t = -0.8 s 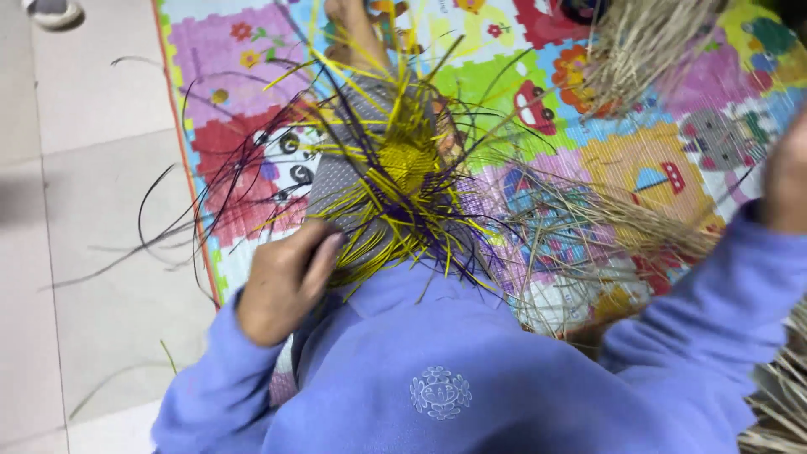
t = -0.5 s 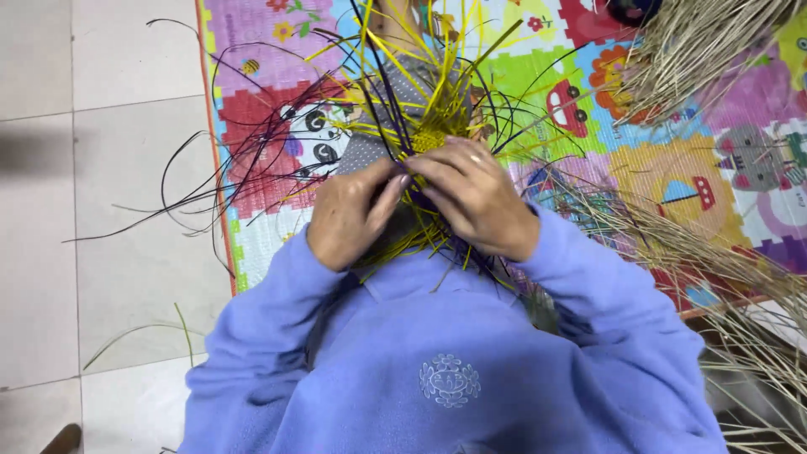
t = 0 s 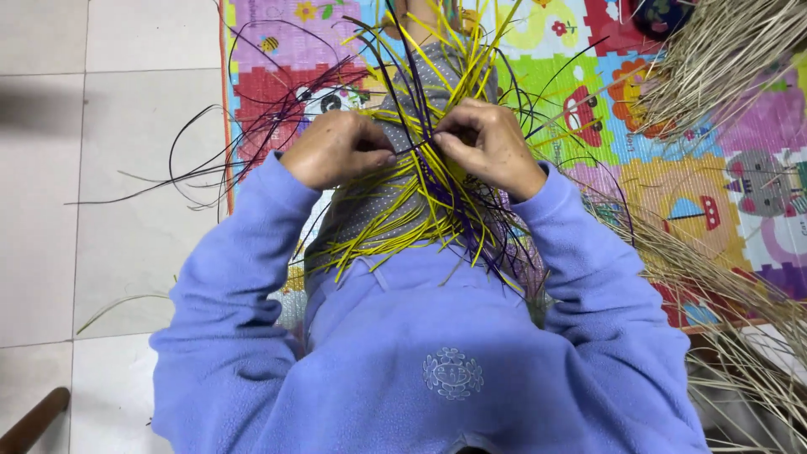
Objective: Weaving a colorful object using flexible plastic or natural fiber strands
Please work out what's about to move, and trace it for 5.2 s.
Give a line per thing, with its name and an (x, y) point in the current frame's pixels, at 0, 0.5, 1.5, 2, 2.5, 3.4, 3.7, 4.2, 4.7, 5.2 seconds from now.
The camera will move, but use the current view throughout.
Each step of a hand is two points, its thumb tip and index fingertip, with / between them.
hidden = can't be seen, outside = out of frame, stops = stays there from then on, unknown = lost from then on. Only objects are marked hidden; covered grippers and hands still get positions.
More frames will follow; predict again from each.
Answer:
yellow and purple woven piece: (441, 164) (440, 168) (436, 174) (436, 172) (439, 166) (427, 168) (425, 170) (433, 166) stops
left hand: (385, 160)/(384, 156) (382, 163)/(375, 164) (285, 197)/(280, 204) (278, 203)/(272, 210) (299, 156)/(302, 147) (389, 152)/(387, 157) (388, 156)/(388, 159) (395, 158)/(386, 166) (397, 154)/(398, 158) (400, 152)/(399, 151)
right hand: (443, 141)/(441, 136) (434, 145)/(433, 139) (431, 150)/(430, 142) (426, 145)/(425, 142) (425, 142)/(426, 139) (421, 145)/(418, 141) (415, 166)/(408, 140) (407, 139)/(403, 141) (414, 188)/(416, 190) (419, 226)/(420, 220)

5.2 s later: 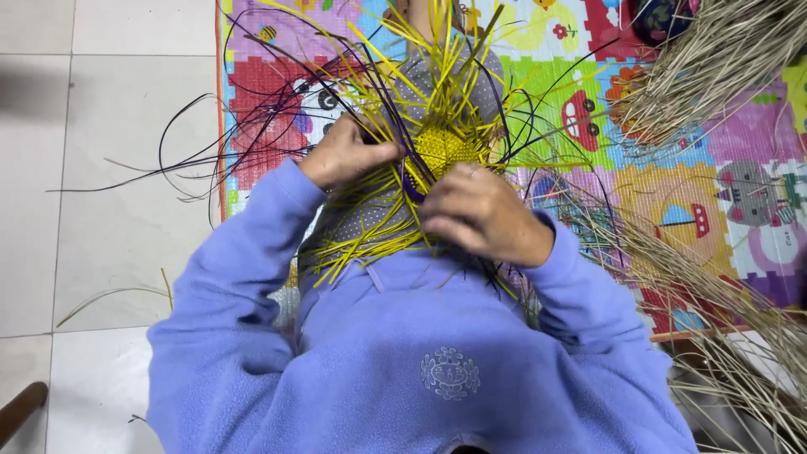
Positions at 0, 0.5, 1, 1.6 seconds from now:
left hand: (405, 148)/(403, 147) (406, 150)/(396, 152) (396, 143)/(397, 146) (383, 131)/(387, 128)
right hand: (424, 222)/(425, 216) (379, 176)/(373, 174) (452, 211)/(445, 212) (562, 232)/(554, 234)

